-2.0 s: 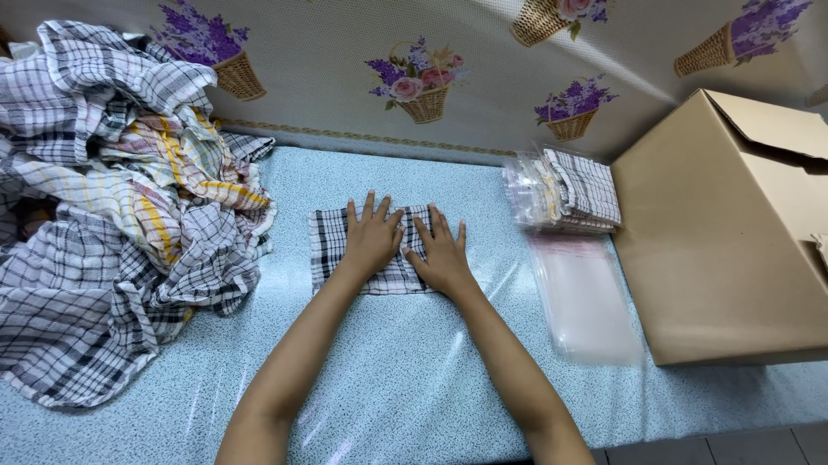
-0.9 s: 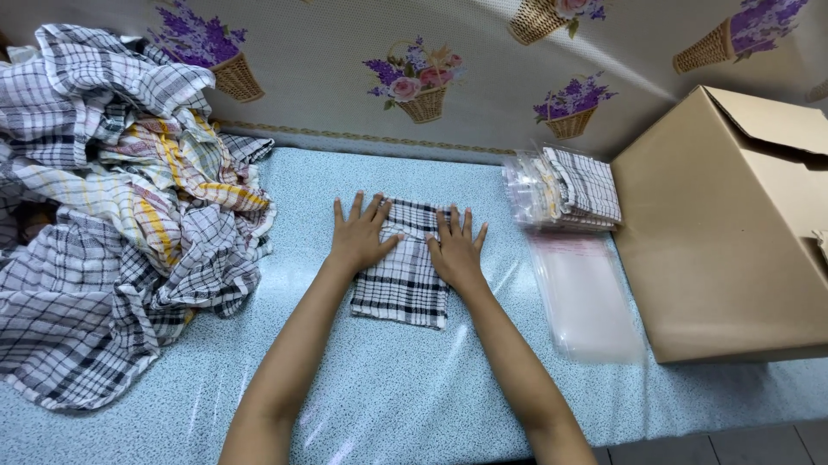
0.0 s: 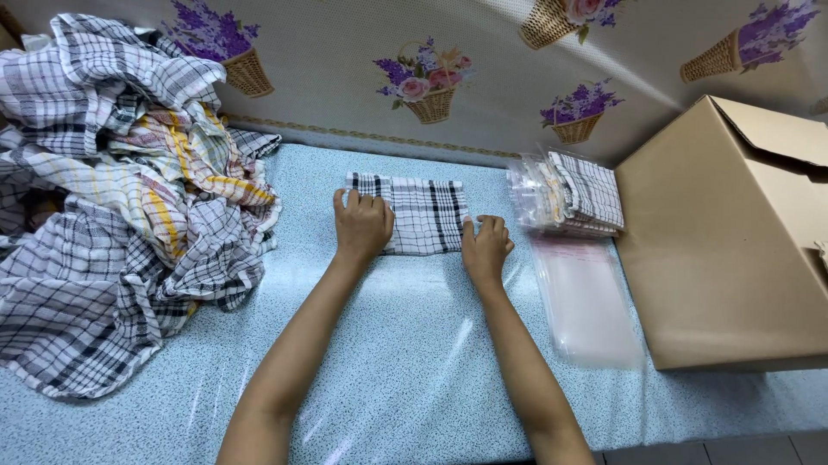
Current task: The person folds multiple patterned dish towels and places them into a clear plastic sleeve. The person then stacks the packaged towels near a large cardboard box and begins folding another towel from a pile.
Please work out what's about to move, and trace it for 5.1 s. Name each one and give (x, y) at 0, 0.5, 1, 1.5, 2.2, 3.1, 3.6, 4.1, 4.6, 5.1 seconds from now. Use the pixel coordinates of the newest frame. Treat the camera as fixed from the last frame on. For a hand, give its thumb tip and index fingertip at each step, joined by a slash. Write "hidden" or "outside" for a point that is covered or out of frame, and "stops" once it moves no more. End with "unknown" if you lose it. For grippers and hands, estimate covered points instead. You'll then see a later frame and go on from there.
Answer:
black and white plaid dish towel: (406, 214) (406, 235) (411, 238) (398, 243) (390, 242) (391, 243) (392, 238) (397, 237) (402, 232) (410, 238)
left hand: (387, 203)/(381, 208) (420, 237)/(400, 223) (431, 267)/(416, 217) (370, 190)/(374, 203) (389, 207)/(380, 216) (386, 206)/(380, 208) (411, 228)/(400, 209) (424, 237)/(409, 210) (404, 244)/(420, 231) (434, 249)/(442, 232)
right hand: (469, 220)/(475, 221) (465, 236)/(469, 237) (466, 240)/(455, 201) (441, 251)/(423, 207) (390, 259)/(384, 235) (398, 279)/(394, 278) (405, 275)/(402, 266) (429, 278)/(426, 275) (463, 252)/(456, 237) (465, 267)/(459, 249)

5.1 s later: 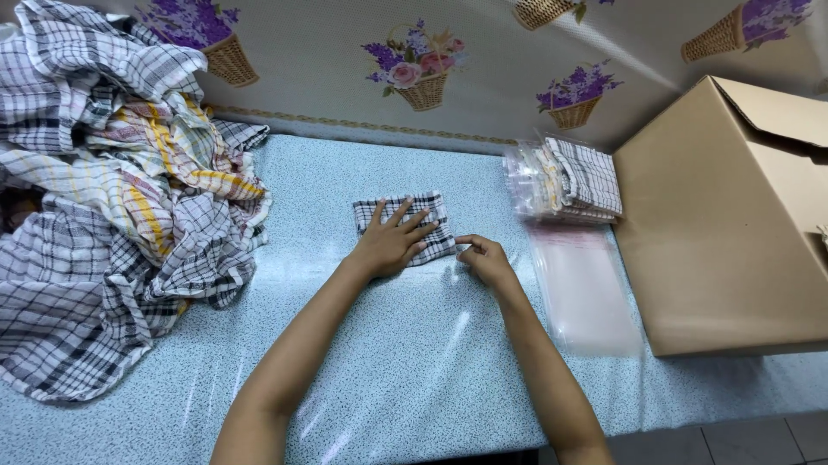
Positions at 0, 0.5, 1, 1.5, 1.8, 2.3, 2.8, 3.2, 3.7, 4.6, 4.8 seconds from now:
black and white plaid dish towel: (404, 231) (404, 233) (404, 241) (410, 255) (410, 260) (410, 262) (411, 261) (411, 263) (410, 265) (412, 255) (404, 250)
left hand: (428, 243)/(436, 224) (432, 248)/(436, 227) (414, 232)/(419, 216) (419, 230)/(418, 210) (423, 246)/(419, 212) (418, 246)/(428, 241) (417, 247)/(426, 243) (423, 242)/(431, 235) (423, 233)/(428, 214) (427, 243)/(420, 217) (411, 221)/(397, 211)
right hand: (460, 260)/(454, 241) (457, 250)/(458, 257) (404, 275)/(418, 250) (422, 264)/(441, 228) (443, 252)/(451, 223) (447, 255)/(437, 236) (457, 253)/(463, 251) (448, 260)/(451, 247) (455, 241)/(464, 251) (446, 257)/(463, 235) (531, 250)/(542, 250)

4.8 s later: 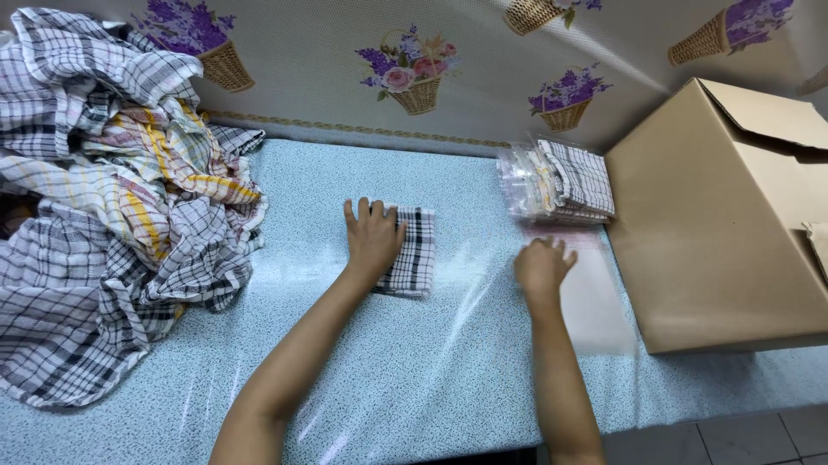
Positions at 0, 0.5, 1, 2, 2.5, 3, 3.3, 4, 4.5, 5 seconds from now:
black and white plaid dish towel: (399, 252) (396, 261) (392, 262) (392, 262) (392, 262) (390, 253) (424, 246) (422, 244) (456, 304) (452, 306)
clear plastic sleeve: (580, 289) (579, 290) (427, 256) (429, 303) (390, 276) (385, 257) (410, 249) (392, 221) stops
left hand: (405, 223)/(392, 213) (394, 208)/(393, 207) (354, 184)/(367, 189) (403, 264)/(410, 232) (375, 216)/(383, 209) (351, 190)/(353, 188) (386, 203)/(385, 203) (369, 213)/(353, 193) (393, 236)/(385, 211) (388, 223)/(386, 223)
right hand: (524, 250)/(535, 250) (543, 251)/(544, 256) (413, 287)/(399, 291) (415, 298)/(412, 241) (444, 276)/(421, 266) (418, 283)/(416, 263) (398, 277)/(424, 258) (463, 243)/(462, 229) (457, 296)/(486, 303) (442, 256)/(449, 243)

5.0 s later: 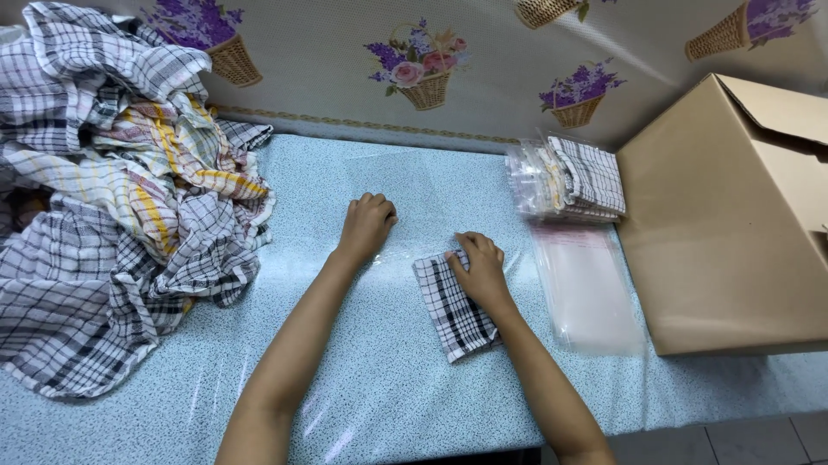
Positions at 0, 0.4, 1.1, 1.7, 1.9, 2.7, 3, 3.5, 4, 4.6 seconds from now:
clear plastic sleeve: (397, 211) (401, 211) (421, 217) (420, 215) (421, 216) (420, 214) (422, 216) (426, 219) (438, 223) (449, 224)
left hand: (395, 219)/(393, 218) (405, 221)/(405, 213) (430, 244)/(433, 224) (426, 239)/(426, 232) (425, 233)/(426, 228) (422, 235)/(423, 229) (421, 227)/(422, 223) (424, 222)/(424, 223) (446, 259)/(444, 234) (448, 249)/(440, 231)
right hand: (448, 252)/(456, 239) (454, 240)/(459, 231) (470, 246)/(467, 220) (475, 236)/(465, 237) (477, 240)/(463, 233) (474, 240)/(462, 228) (469, 242)/(462, 228) (473, 244)/(468, 224) (481, 227)/(480, 232) (489, 230)/(493, 227)

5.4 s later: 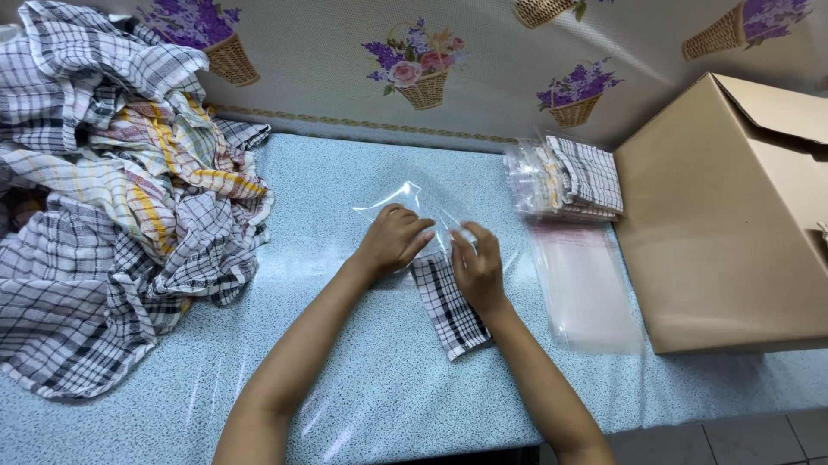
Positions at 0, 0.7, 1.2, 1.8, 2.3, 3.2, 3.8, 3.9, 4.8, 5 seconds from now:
black and white plaid dish towel: (454, 301) (454, 301) (456, 305) (463, 296) (461, 280) (452, 281) stops
clear plastic sleeve: (414, 222) (389, 210) (403, 211) (414, 210) stops
left hand: (431, 234)/(433, 224) (406, 231)/(404, 224) (411, 235)/(410, 231) (419, 243)/(417, 240) (420, 233)/(419, 231) (423, 236)/(420, 230) (425, 236)/(418, 236) (425, 232)/(418, 233) (386, 204)/(383, 195) (384, 207)/(377, 192)
right hand: (457, 240)/(451, 234) (436, 265)/(440, 242) (432, 274)/(429, 251) (459, 264)/(460, 253) (422, 273)/(426, 255) (427, 273)/(417, 255) (425, 272)/(431, 251) (423, 273)/(428, 252) (434, 271)/(426, 256) (413, 273)/(412, 252)

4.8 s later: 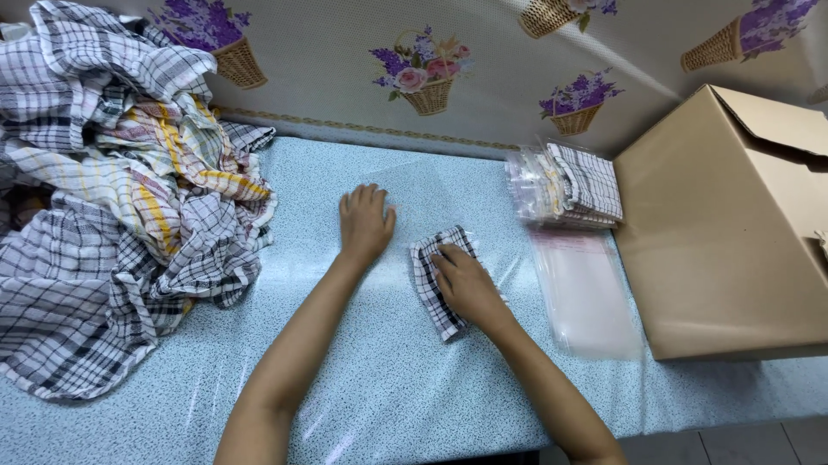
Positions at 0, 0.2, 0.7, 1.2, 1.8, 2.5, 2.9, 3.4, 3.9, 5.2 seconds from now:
black and white plaid dish towel: (455, 282) (458, 280) (453, 275) (446, 266) (433, 238) (429, 232) (421, 216) (413, 207) (417, 216) (411, 231)
clear plastic sleeve: (419, 217) (420, 218) (417, 218) (415, 217) (413, 215) (417, 217) (416, 217) (413, 216) (419, 223) (414, 237)
left hand: (390, 206)/(387, 198) (388, 209)/(381, 194) (388, 210)/(381, 194) (383, 205)/(382, 193) (374, 208)/(379, 191) (370, 208)/(376, 188) (364, 206)/(370, 186) (367, 205)/(372, 191) (382, 197)/(384, 188) (421, 218)/(401, 199)
right hand: (437, 273)/(430, 258) (417, 275)/(416, 254) (413, 265)/(402, 244) (412, 267)/(404, 249) (400, 236)/(398, 221) (410, 254)/(411, 231) (400, 236)/(406, 220) (394, 221)/(392, 194) (394, 249)/(398, 211) (429, 273)/(440, 244)

